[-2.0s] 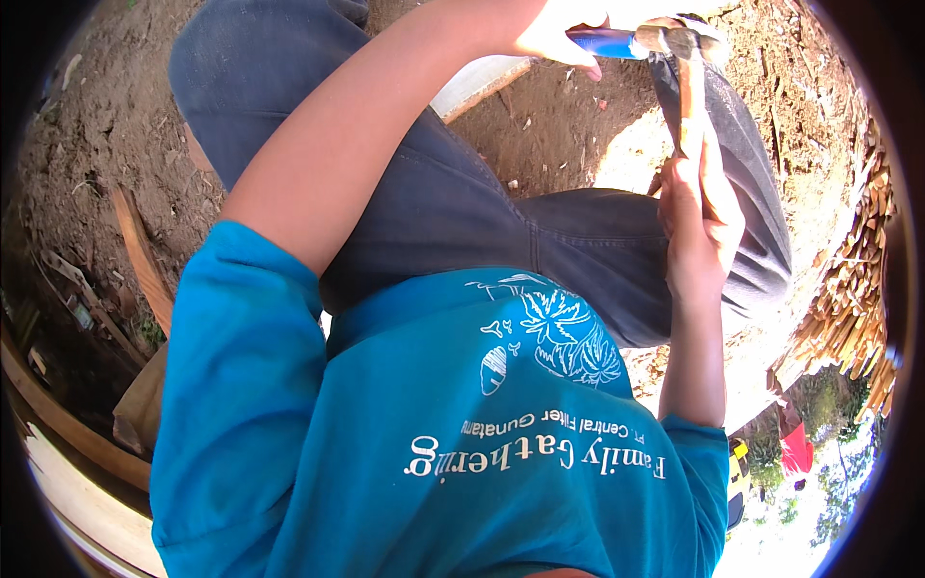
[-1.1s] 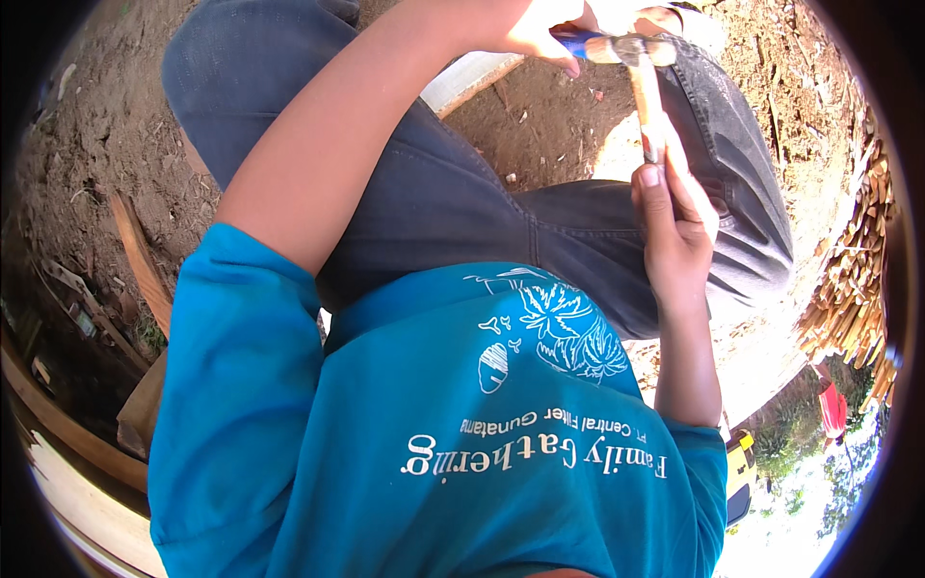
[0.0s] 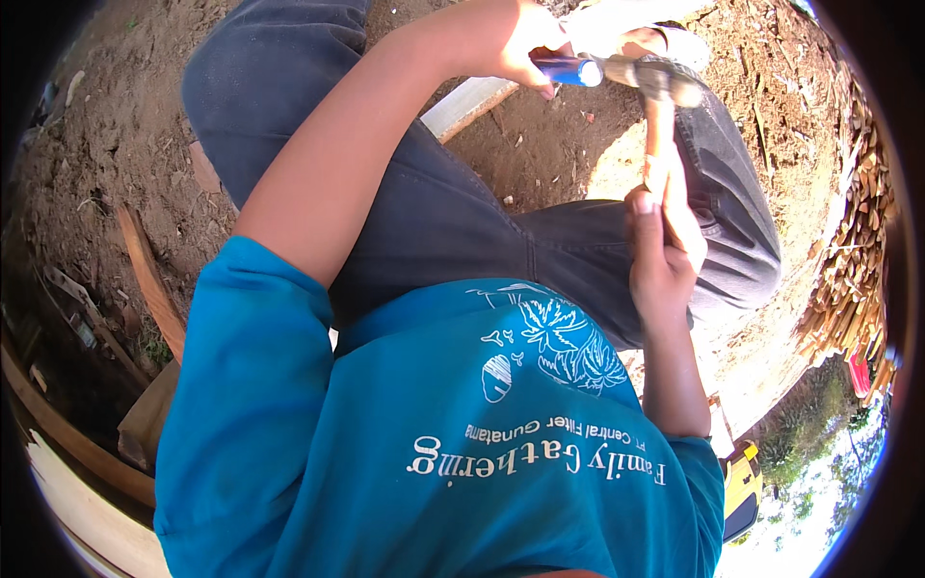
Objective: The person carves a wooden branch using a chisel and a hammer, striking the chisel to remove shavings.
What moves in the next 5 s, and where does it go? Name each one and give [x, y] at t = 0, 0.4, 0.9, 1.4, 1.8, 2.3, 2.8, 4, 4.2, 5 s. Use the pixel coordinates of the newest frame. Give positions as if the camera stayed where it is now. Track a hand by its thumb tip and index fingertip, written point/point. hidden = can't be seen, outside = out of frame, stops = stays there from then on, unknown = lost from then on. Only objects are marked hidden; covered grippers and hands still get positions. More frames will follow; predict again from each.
blue-handled chisel: [552, 69] [553, 71] [548, 62] [547, 69] [544, 67] [547, 68] [539, 62] [478, 34] [474, 48] [457, 16]
wooden-handled ball-peen hammer: [659, 137] [720, 178] [633, 130] [650, 136] [644, 131] [725, 173] [627, 127] [792, 116] [791, 120] [777, 116]
left hand: [540, 88]/[545, 60] [545, 96]/[561, 61] [538, 83]/[545, 48] [539, 88]/[544, 57] [534, 84]/[540, 52] [532, 83]/[540, 48] [529, 85]/[538, 51] [475, 48]/[460, 46] [480, 67]/[469, 69] outside
right hand: [648, 204]/[648, 174] [654, 209]/[662, 169] [642, 200]/[662, 152] [637, 199]/[651, 152] [642, 195]/[658, 152] [640, 195]/[655, 150] [631, 188]/[652, 139] [788, 126]/[768, 110] [796, 137]/[769, 144] [775, 136]/[750, 125]

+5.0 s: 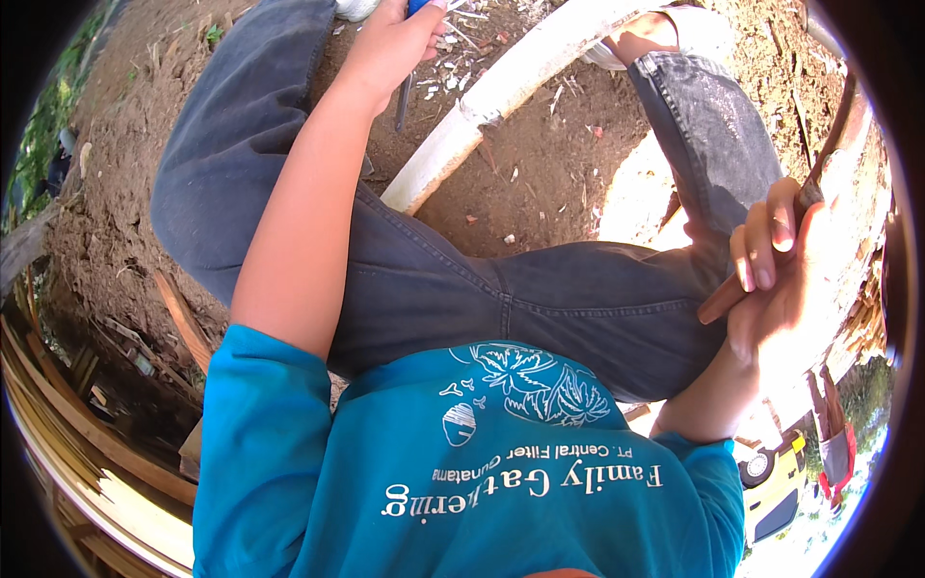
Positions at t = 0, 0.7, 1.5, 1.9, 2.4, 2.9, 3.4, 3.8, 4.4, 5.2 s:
blue-handled chisel: [410, 51] [412, 33] [408, 32] [407, 32] [403, 38] [401, 36] [460, 53] [487, 60] [479, 73] [439, 60]
wooden-handled ball-peen hammer: [821, 171] [807, 154] [798, 149] [797, 146] [782, 146] [510, 35] [723, 126] [664, 135] [680, 204] [690, 162]
left hand: [442, 11]/[442, 14] outside outside outside outside [375, 7]/[326, 12] [469, 78]/[455, 52] [498, 86]/[480, 58] [480, 89]/[443, 75] [460, 60]/[437, 45]
right hand: [814, 203]/[780, 182] [796, 188]/[768, 175] [795, 180]/[764, 180] [788, 183]/[759, 183] [771, 173]/[753, 161] [403, 1]/outside [670, 219]/[715, 4] [633, 244]/[681, 133] [628, 292]/[681, 190] [664, 243]/[699, 151]

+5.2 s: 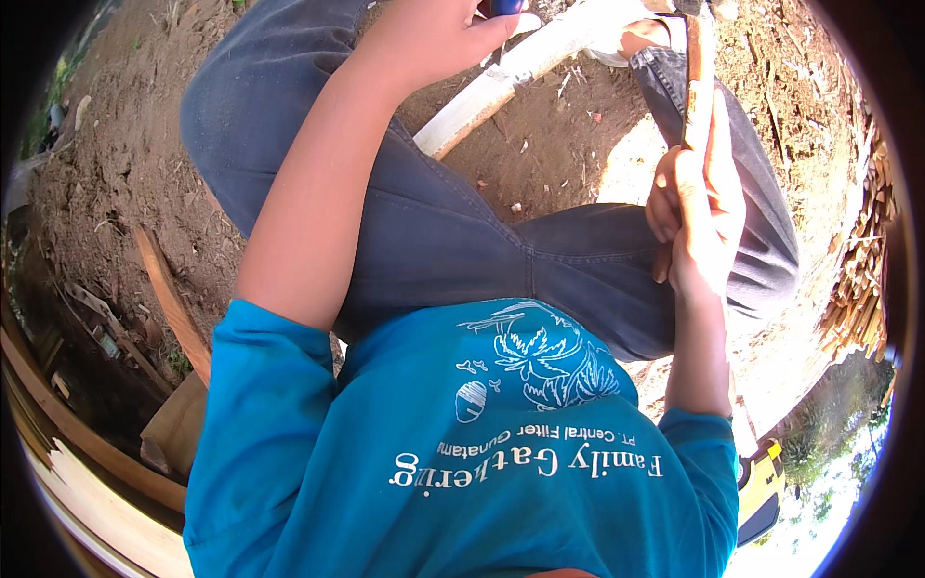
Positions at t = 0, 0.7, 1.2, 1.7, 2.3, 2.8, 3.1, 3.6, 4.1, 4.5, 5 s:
blue-handled chisel: [504, 12] [508, 25] [514, 36] [513, 47] [532, 60] [524, 37] outside [500, 9] [510, 13] [524, 25] [544, 18]
wooden-handled ball-peen hammer: [698, 98] [727, 99] [726, 89] [618, 87] [655, 134] [683, 133] [743, 145] [749, 125] [748, 125] [744, 123] [731, 126]
left hand: [524, 13]/[504, 1] [522, 39]/[521, 25] [524, 51]/[527, 36] [514, 62]/[526, 49] [542, 90]/[534, 59] [529, 50]/[530, 30] outside [521, 20]/[527, 13] [527, 24]/[539, 17] [542, 39]/[555, 31] [568, 40]/[565, 25]
right hand: [687, 155]/[702, 96] [726, 152]/[731, 98] [716, 157]/[726, 91] [629, 177]/[631, 106] [632, 211]/[635, 152] [646, 215]/[668, 147] [733, 195]/[714, 150] [741, 162]/[726, 123] [740, 162]/[725, 121] [747, 170]/[721, 125] [732, 166]/[721, 118]

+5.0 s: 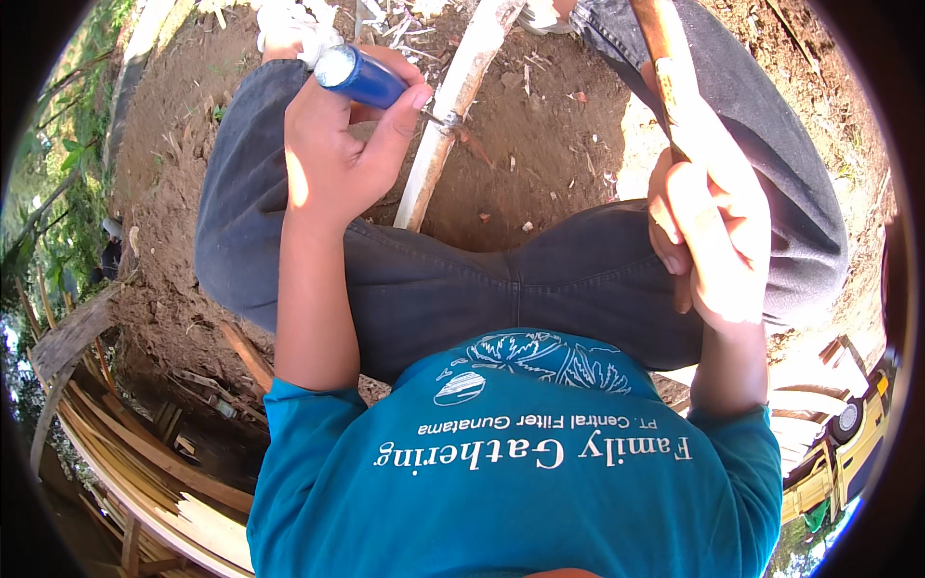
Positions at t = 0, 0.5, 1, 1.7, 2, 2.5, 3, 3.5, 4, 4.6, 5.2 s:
blue-handled chisel: [387, 91] [375, 85] [377, 83] [407, 87] [426, 81] [428, 74] [421, 60] [377, 48] [355, 80] [390, 83] [395, 115]
wooden-handled ball-peen hammer: [673, 87] [670, 79] [664, 76] [659, 84] [711, 46] [718, 10] outside outside [666, 27] [666, 24] [485, 67]
left hand: [428, 93]/[415, 80] [416, 84]/[402, 70] [397, 81]/[401, 68] [426, 92]/[428, 74] [443, 94]/[441, 76] [455, 94]/[440, 64] [445, 74]/[445, 43] [392, 31]/[389, 15] [363, 60]/[359, 43] [420, 78]/[414, 71] [429, 117]/[421, 103]
right hand: [683, 159]/[664, 76] [677, 162]/[655, 86] [668, 163]/[652, 94] [655, 182]/[638, 108] [690, 158]/[658, 74] [641, 133]/[575, 27] [631, 87]/outside [651, 82]/outside [651, 82]/outside [637, 108]/[556, 27] [610, 142]/[543, 77]

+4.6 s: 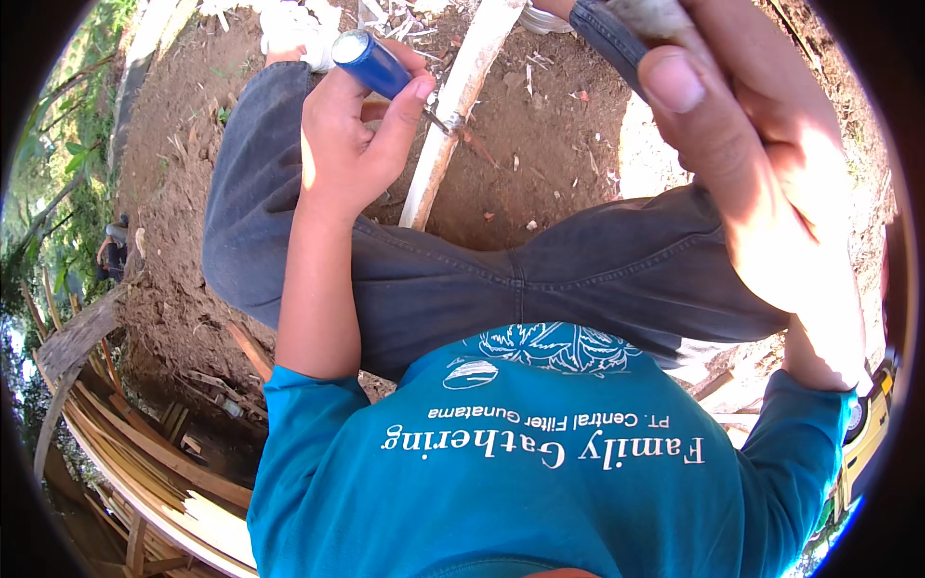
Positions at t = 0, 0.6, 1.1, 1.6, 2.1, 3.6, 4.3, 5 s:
blue-handled chisel: [393, 84] [398, 116] [404, 135] [250, 77] [385, 100] [421, 111] [433, 90] [349, 67]
wooden-handled ball-peen hammer: [658, 20] [482, 67] outside [715, 10] [671, 11] [532, 195] [641, 97] [661, 85]
left hand: [422, 79]/[417, 72] [432, 117]/[424, 103] [431, 149]/[431, 123] [222, 60]/[227, 59] [399, 97]/[391, 77] [447, 126]/[443, 112] [461, 107]/[460, 88] [328, 31]/[331, 29]
right hand: [631, 104]/[551, 27] [606, 139]/[541, 76] [636, 76]/[564, 1] [689, 7]/outside [683, 24]/outside [629, 260]/[591, 184] [680, 213]/[655, 105] [690, 166]/[647, 35]

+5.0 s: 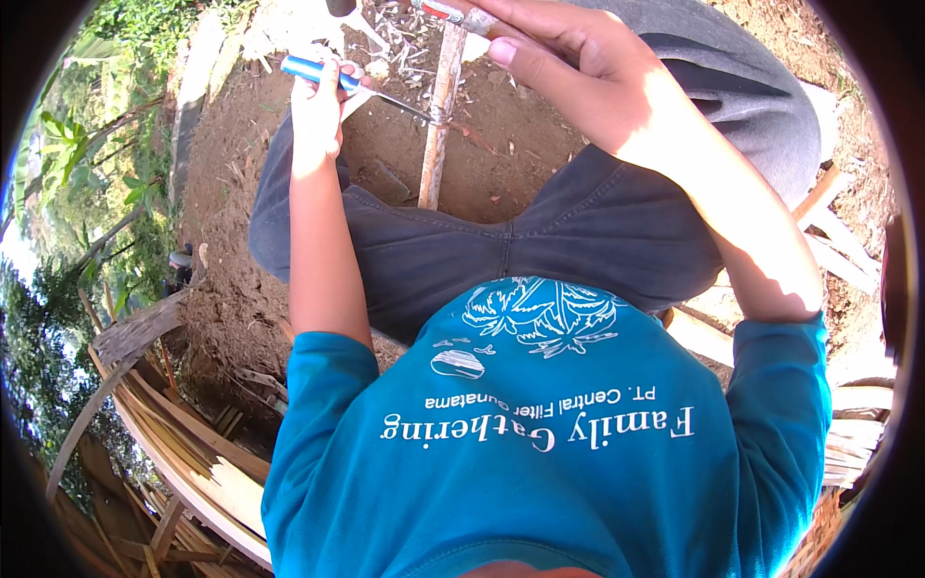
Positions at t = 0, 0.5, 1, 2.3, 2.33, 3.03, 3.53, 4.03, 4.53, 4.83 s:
blue-handled chisel: [354, 87] [362, 115] [395, 104] [407, 115] [408, 117] [410, 123] [337, 132] [382, 114] [351, 119] [365, 109]
wooden-handled ball-peen hammer: [455, 12] [454, 8] [394, 19] [457, 111] [456, 100] [478, 101] [529, 45] [526, 45] [511, 53] [515, 52]
left hand: [332, 62]/[336, 60] [367, 105]/[350, 92] [414, 104]/[407, 95] [425, 118]/[420, 105] [426, 119]/[420, 105] [424, 120]/[414, 108] [324, 120]/[315, 117] [390, 104]/[375, 96] [343, 106]/[329, 98] [364, 95]/[347, 87]
right hand: [505, 48]/outside [504, 43]/outside [491, 88]/[416, 11] [542, 143]/[481, 82] [543, 146]/[478, 81] [557, 163]/[518, 100] [561, 101]/[535, 41] [558, 96]/[536, 86] [551, 106]/[524, 55] [554, 107]/[532, 55]

